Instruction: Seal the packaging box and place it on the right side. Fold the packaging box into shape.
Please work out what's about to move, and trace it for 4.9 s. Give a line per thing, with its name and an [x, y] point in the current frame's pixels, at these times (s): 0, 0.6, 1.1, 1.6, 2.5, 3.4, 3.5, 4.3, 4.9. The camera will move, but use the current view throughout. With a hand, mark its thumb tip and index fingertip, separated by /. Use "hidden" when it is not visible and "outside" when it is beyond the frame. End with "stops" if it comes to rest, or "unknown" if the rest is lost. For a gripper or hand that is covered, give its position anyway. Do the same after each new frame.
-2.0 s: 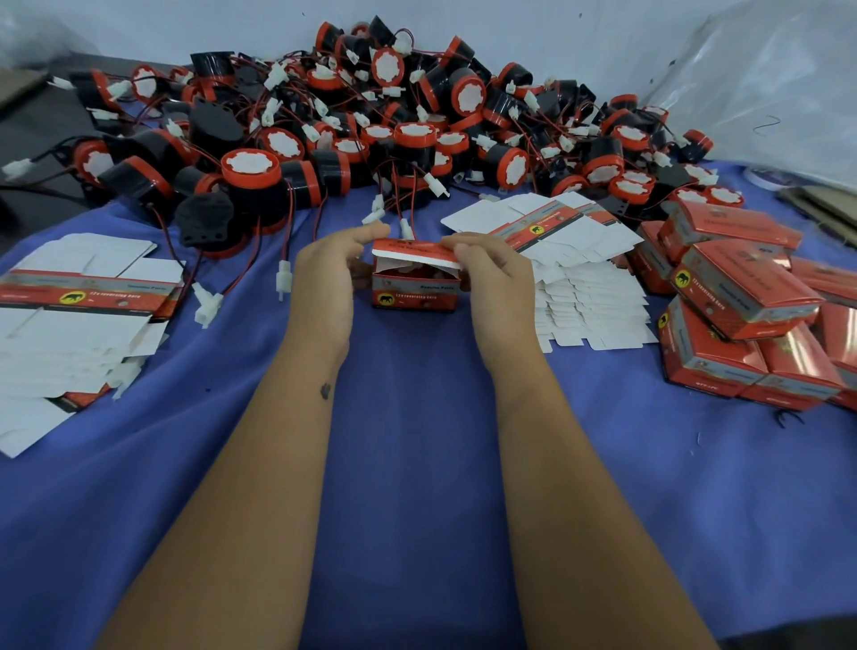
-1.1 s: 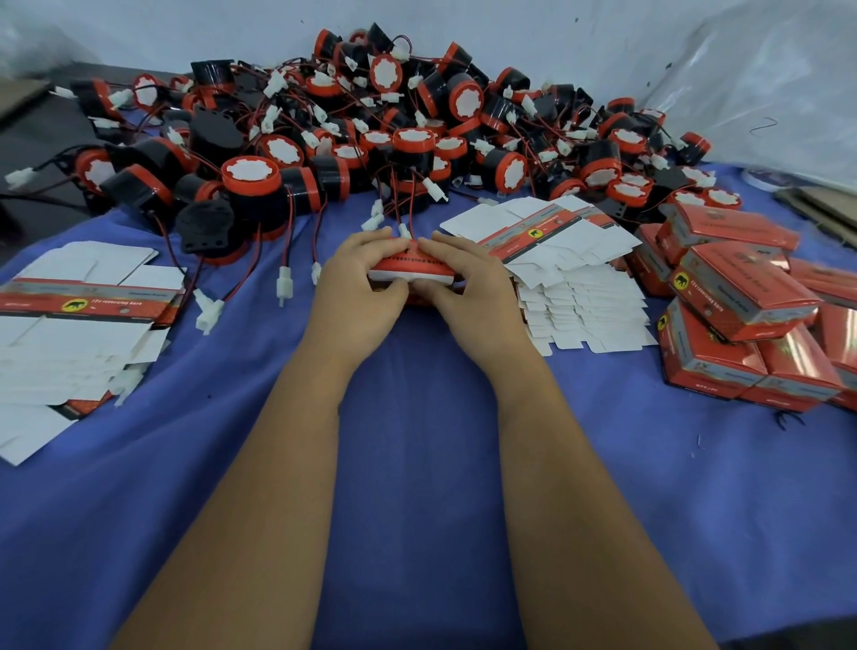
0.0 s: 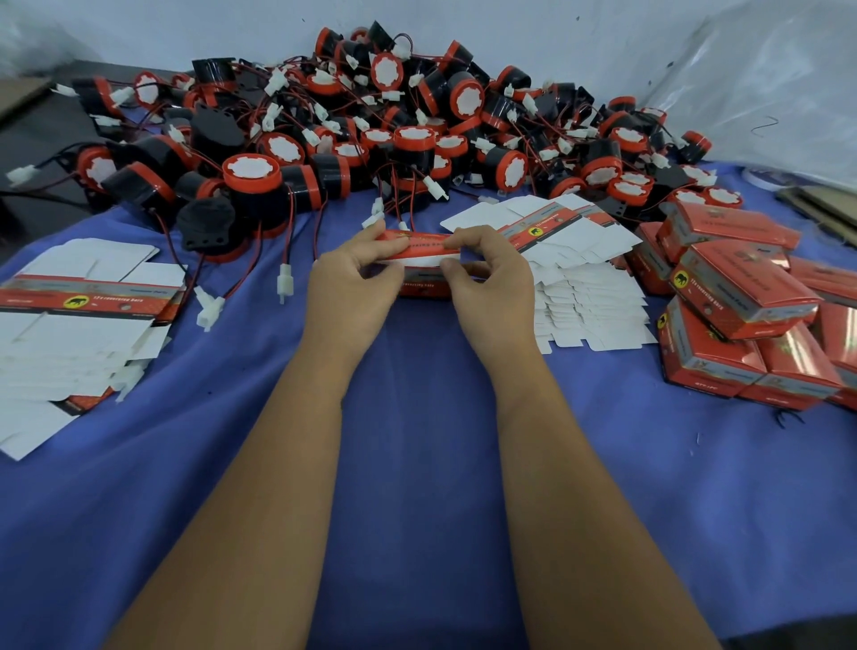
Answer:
red packaging box: [420, 265] [424, 264] [422, 263] [424, 261] [419, 266] [746, 264] [744, 260] [733, 261] [733, 261]
red packaging box: [536, 228] [536, 228] [536, 228] [536, 228] [536, 228] [536, 228] [536, 228] [529, 227] [488, 235]
left hand: [391, 265]/[406, 234] [396, 277]/[423, 244] [402, 275]/[428, 243] [413, 271]/[435, 241] [383, 255]/[398, 235] [654, 329]/[675, 307] [645, 335]/[676, 316] [395, 279]/[414, 280] [409, 270]/[431, 264]
right hand: [446, 259]/[442, 242] [459, 264]/[444, 245] [457, 264]/[449, 236] [451, 269]/[438, 246] [411, 292]/[408, 252] [728, 278]/[766, 251] [736, 272]/[774, 243] [502, 269]/[530, 230] [458, 264]/[479, 255]

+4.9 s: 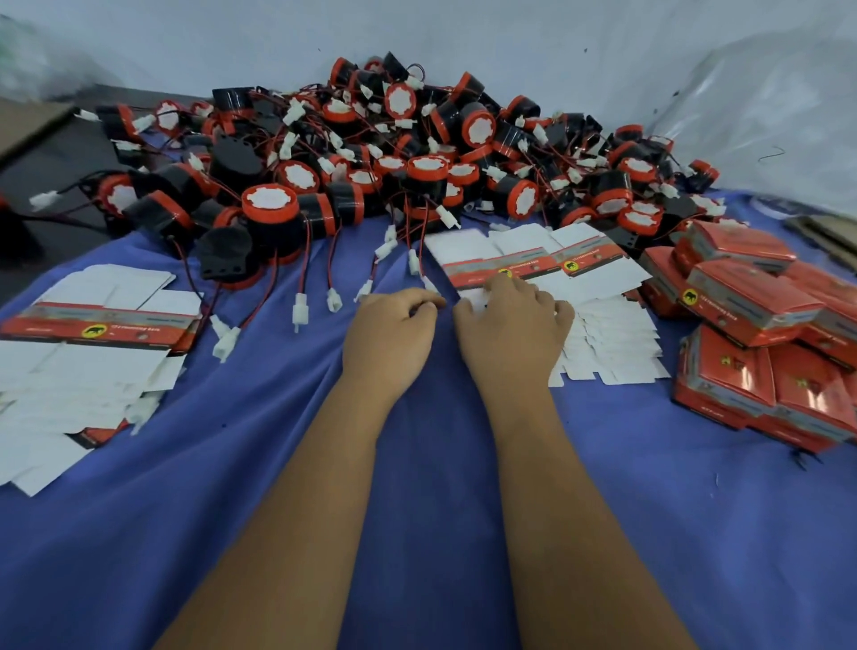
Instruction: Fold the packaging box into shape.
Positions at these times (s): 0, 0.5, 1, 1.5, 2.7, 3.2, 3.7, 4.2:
red packaging box: [501, 265] [407, 248] [416, 229] [403, 265] [383, 277] [434, 292] [443, 281] [433, 285]
left hand: [422, 300]/[443, 294] [390, 286]/[405, 264] [384, 280]/[375, 228] [378, 283]/[398, 303] [307, 240]/[363, 242] [369, 235]/[427, 251] [420, 258]/[430, 229] [399, 259]/[414, 234]
right hand: [471, 295]/[492, 285] [419, 288]/[406, 287] [430, 283]/[484, 218] [408, 313]/[420, 240] [421, 309]/[406, 246] [435, 257]/[447, 248] [455, 253]/[446, 242] [457, 271]/[435, 247]

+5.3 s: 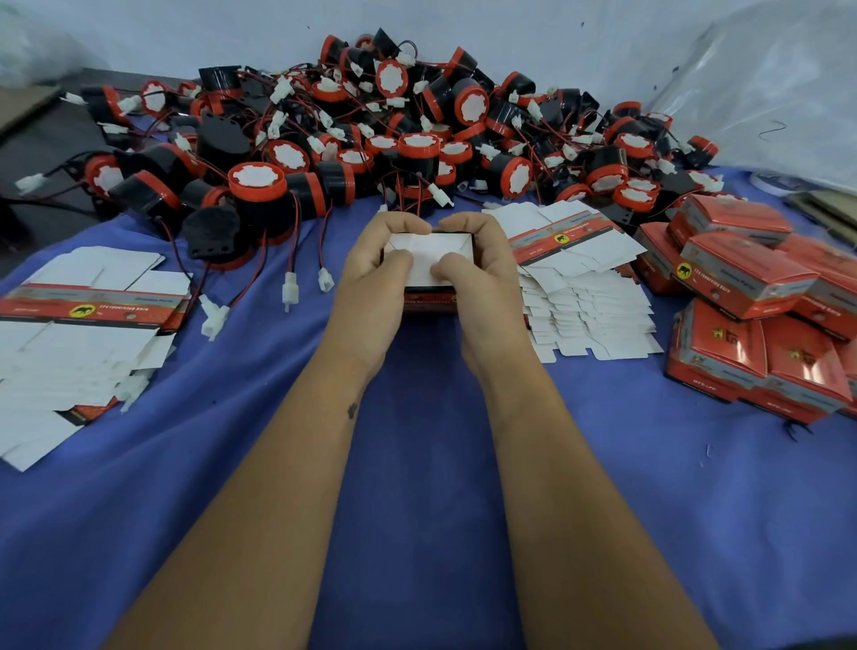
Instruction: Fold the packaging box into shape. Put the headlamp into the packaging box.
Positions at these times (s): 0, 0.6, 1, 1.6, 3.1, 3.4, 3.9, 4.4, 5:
red packaging box: [428, 268] [431, 268] [429, 259] [407, 230] [367, 211] [387, 213] [433, 227] [410, 244] [424, 263]
black and red headlamp: [411, 194] [411, 194] [411, 194] hidden [390, 286] [410, 282] [561, 211] [433, 245] [428, 256]
left hand: [406, 265]/[431, 235] [419, 264]/[421, 216] [378, 220]/[410, 207] [407, 233]/[380, 225] [350, 209]/[328, 204] [371, 216]/[355, 215] [424, 230]/[421, 239] [436, 282]/[409, 238] [404, 292]/[423, 239]

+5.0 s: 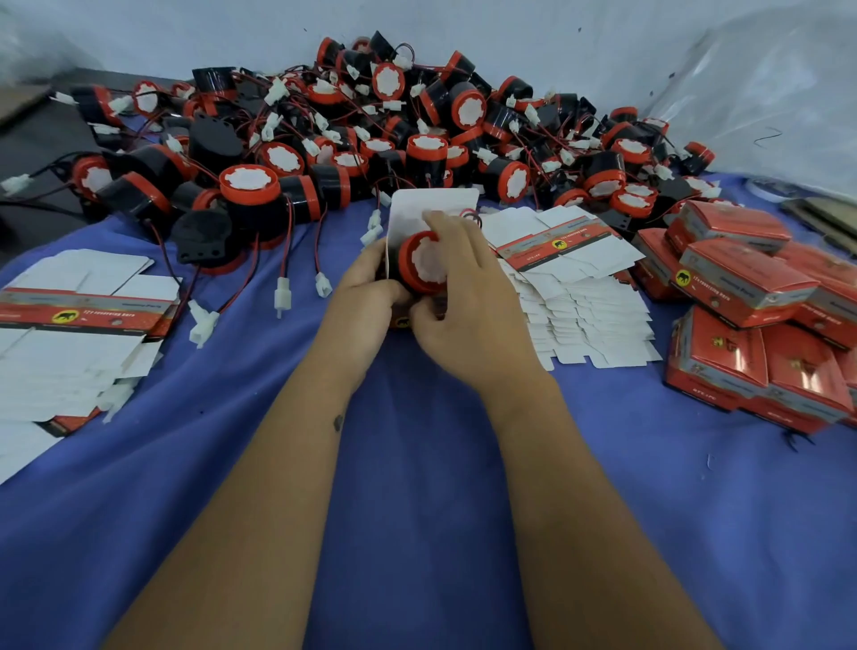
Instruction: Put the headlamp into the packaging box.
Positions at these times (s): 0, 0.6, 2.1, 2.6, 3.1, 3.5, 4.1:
red packaging box: [420, 268] [424, 277] [432, 283] stops
black and red headlamp: [424, 261] [414, 277] [413, 278] [409, 280] [415, 286] [422, 287] hidden
left hand: [400, 298]/[419, 244] [403, 258]/[400, 229] [416, 252]/[405, 247] [445, 263]/[400, 244] [406, 272]/[405, 234] [409, 236]/[397, 239] [432, 256]/[392, 235]
right hand: [427, 302]/[419, 223] [442, 256]/[431, 237] [451, 272]/[451, 275] [482, 246]/[468, 228] [457, 270]/[469, 233] [457, 273]/[468, 222] [445, 273]/[467, 236]

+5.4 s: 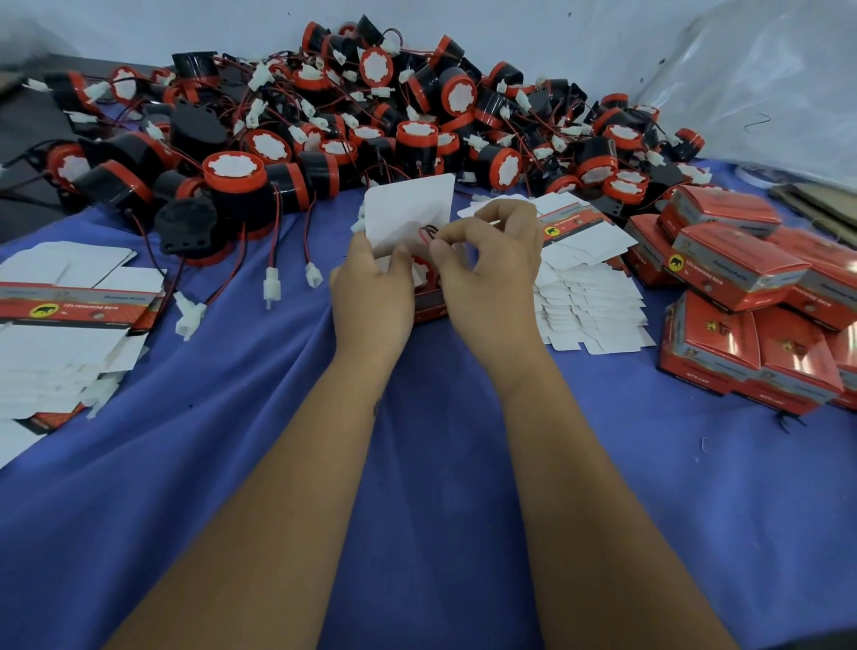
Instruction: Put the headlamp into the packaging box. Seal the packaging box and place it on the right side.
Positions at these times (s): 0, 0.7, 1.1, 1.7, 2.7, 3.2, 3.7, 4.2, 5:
red packaging box: [420, 271] [428, 275] [423, 276] [438, 272] [421, 270] [418, 270] [418, 269] [419, 266] [422, 262]
left hand: [396, 242]/[388, 234] [402, 252]/[394, 237] [400, 233]/[402, 242] [452, 248]/[414, 227] [400, 262]/[405, 228] [392, 271]/[404, 227] [390, 265]/[417, 232] [395, 278]/[409, 240] [400, 272]/[413, 245]
right hand: [437, 245]/[436, 243] [457, 235]/[449, 241] [441, 268]/[441, 282] [459, 249]/[473, 220] [440, 271]/[432, 247] [436, 270]/[433, 242] [446, 263]/[438, 246] [452, 261]/[446, 241] [446, 278]/[450, 272]

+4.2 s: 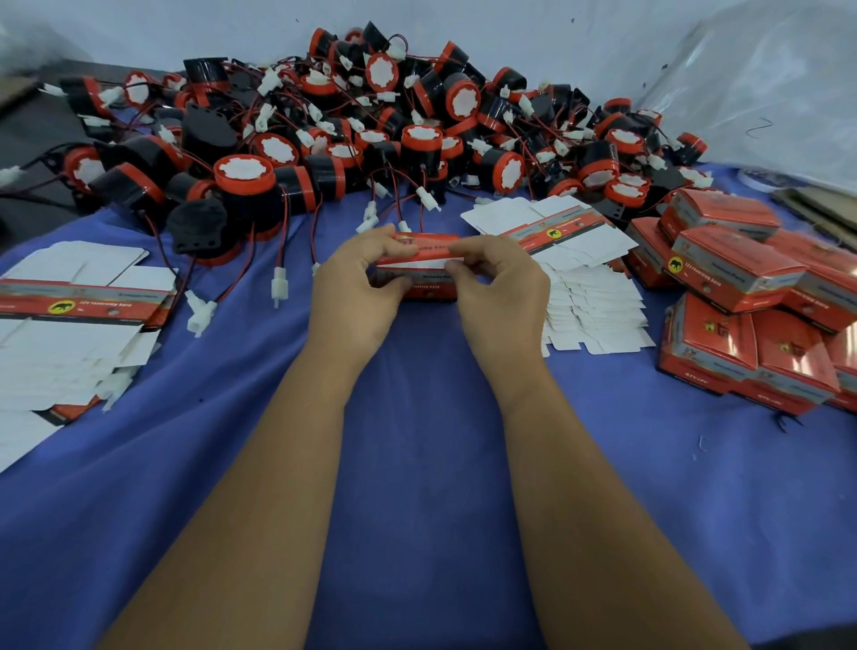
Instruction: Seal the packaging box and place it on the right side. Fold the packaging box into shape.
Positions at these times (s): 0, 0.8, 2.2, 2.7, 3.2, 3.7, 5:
red packaging box: [423, 267] [426, 263] [734, 260] [714, 262] stops
red packaging box: [550, 229] [550, 229] [550, 229] [551, 229] [485, 245] [452, 248] [393, 249]
left hand: [400, 278]/[413, 241] [404, 272]/[417, 246] [597, 336]/[644, 327] [396, 289]/[427, 270] [414, 288]/[401, 268] [390, 265]/[397, 243] [356, 265]/[350, 206]
right hand: [455, 262]/[450, 242] [449, 279]/[453, 272] [720, 269]/[805, 242] [452, 267]/[468, 222] [458, 252]/[457, 243] [442, 286]/[449, 248] [418, 242]/[396, 229]

